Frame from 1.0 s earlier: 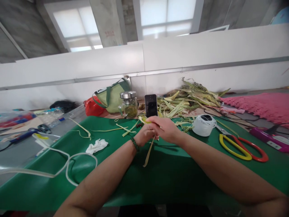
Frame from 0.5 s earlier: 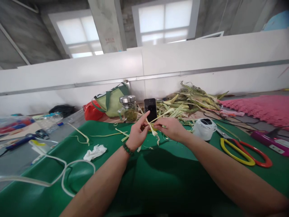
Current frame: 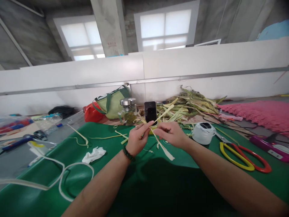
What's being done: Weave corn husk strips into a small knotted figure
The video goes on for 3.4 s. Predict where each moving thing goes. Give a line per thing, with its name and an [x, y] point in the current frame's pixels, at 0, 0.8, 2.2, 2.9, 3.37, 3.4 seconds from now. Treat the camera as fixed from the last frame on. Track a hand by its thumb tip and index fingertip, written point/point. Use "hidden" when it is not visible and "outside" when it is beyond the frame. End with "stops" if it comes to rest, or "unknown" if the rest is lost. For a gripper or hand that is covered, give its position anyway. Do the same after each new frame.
left hand: [149, 129]/[154, 122] [155, 129]/[152, 128] [149, 125]/[151, 122] [152, 127]/[152, 123] [153, 126]/[152, 126] [153, 126]/[152, 126]
right hand: [154, 130]/[160, 137] [155, 132]/[156, 136] [153, 129]/[158, 136] [156, 124]/[162, 129] [149, 136]/[152, 141] [149, 136]/[152, 141]

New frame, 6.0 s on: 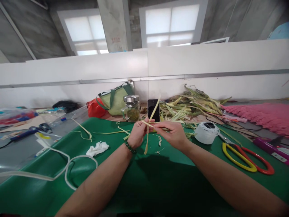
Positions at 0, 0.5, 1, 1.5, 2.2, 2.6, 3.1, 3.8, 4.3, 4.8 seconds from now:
knotted corn husk strips: [149, 125] [152, 125] [152, 126] [150, 123] [155, 125] [155, 125] [153, 125] [155, 126] [153, 126] [153, 123]
left hand: [152, 117]/[155, 121] [156, 128]/[158, 120] [158, 125]/[160, 122] [154, 121]/[153, 120] [160, 126]/[163, 127] [160, 125]/[161, 126] [158, 125]/[159, 124] [160, 126]/[161, 129] [159, 125]/[159, 126] [155, 123]/[159, 122]
right hand: [156, 127]/[153, 129] [156, 126]/[155, 128] [156, 127]/[155, 129] [152, 130]/[151, 129] [156, 123]/[159, 127] [160, 119]/[161, 123] [162, 127]/[165, 132] [162, 130]/[165, 134] [155, 129]/[151, 130] [156, 129]/[151, 129]

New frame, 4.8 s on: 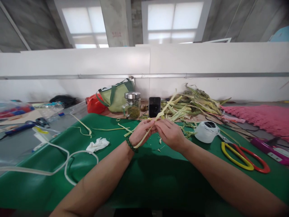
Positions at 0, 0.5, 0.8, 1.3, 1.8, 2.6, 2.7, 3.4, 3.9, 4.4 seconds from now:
left hand: [157, 121]/[161, 120] [158, 124]/[162, 121] [160, 126]/[161, 124] [166, 127]/[166, 129] [164, 126]/[164, 126] [164, 127]/[163, 127] [163, 126]/[164, 126] [162, 123]/[163, 125] [161, 122]/[161, 127] [162, 123]/[163, 128]
right hand: [158, 127]/[153, 126] [158, 124]/[153, 121] [156, 126]/[154, 123] [160, 122]/[159, 125] [163, 118]/[169, 125] [162, 119]/[165, 123] [161, 120]/[163, 123] [162, 129]/[164, 128] [167, 124]/[169, 128] [163, 119]/[170, 129]

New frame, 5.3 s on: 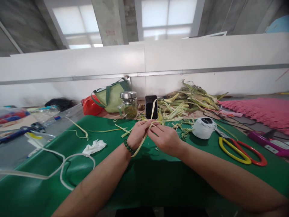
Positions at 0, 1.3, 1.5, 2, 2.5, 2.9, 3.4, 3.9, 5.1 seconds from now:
knotted corn husk strips: [151, 122] [155, 123] [157, 125] [153, 123] [151, 122] [152, 123] [153, 123] [155, 125] [158, 124]
left hand: [156, 120]/[159, 121] [162, 125]/[162, 129] [165, 131]/[166, 135] [158, 121]/[159, 128] [155, 120]/[155, 123] [157, 119]/[157, 122] [160, 121]/[159, 127] [162, 129]/[162, 128] [162, 127]/[162, 129]
right hand: [152, 133]/[148, 132] [157, 121]/[155, 124] [158, 120]/[159, 126] [157, 126]/[162, 131] [160, 131]/[162, 136] [150, 144]/[149, 145] [155, 126]/[156, 127] [157, 125]/[157, 128] [158, 121]/[160, 125]

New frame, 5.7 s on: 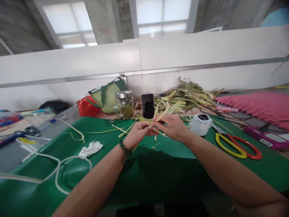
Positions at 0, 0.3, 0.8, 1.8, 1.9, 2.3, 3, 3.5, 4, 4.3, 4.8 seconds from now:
knotted corn husk strips: [152, 124] [151, 125] [146, 122] [150, 122] [150, 122] [151, 123] [149, 123] [149, 123] [150, 124] [150, 122] [154, 125]
left hand: [158, 127]/[158, 128] [158, 126]/[158, 129] [151, 121]/[153, 120] [157, 126]/[150, 125] [157, 126]/[150, 125] [153, 127]/[150, 125] [156, 125]/[149, 124] [154, 127]/[153, 123] [152, 128]/[156, 118] [151, 130]/[150, 111] [155, 134]/[160, 130]
right hand: [153, 122]/[152, 124] [153, 125]/[152, 126] [149, 130]/[145, 128] [152, 123]/[151, 127] [153, 124]/[153, 128] [154, 125]/[154, 128] [152, 123]/[151, 125] [152, 125]/[152, 128] [154, 124]/[154, 129] [152, 124]/[154, 121] [156, 120]/[158, 125]

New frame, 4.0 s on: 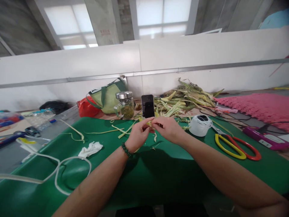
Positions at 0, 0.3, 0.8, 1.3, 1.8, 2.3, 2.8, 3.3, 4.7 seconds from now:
knotted corn husk strips: [149, 124] [149, 123] [154, 125] [157, 129] [158, 133] [161, 136] [149, 123] [148, 124] [144, 124]
left hand: [152, 129]/[156, 119] [151, 130]/[150, 112] [155, 135]/[160, 131] [163, 133]/[160, 140] [165, 140]/[162, 139] [167, 140]/[167, 146] [154, 121]/[154, 126] [153, 121]/[149, 126] [149, 117]/[145, 124]
right hand: [154, 125]/[154, 130] [152, 124]/[153, 121] [156, 121]/[158, 125] [155, 120]/[157, 124] [155, 119]/[157, 124] [155, 120]/[157, 124] [154, 129]/[162, 132] [155, 127]/[161, 131] [149, 131]/[153, 136]

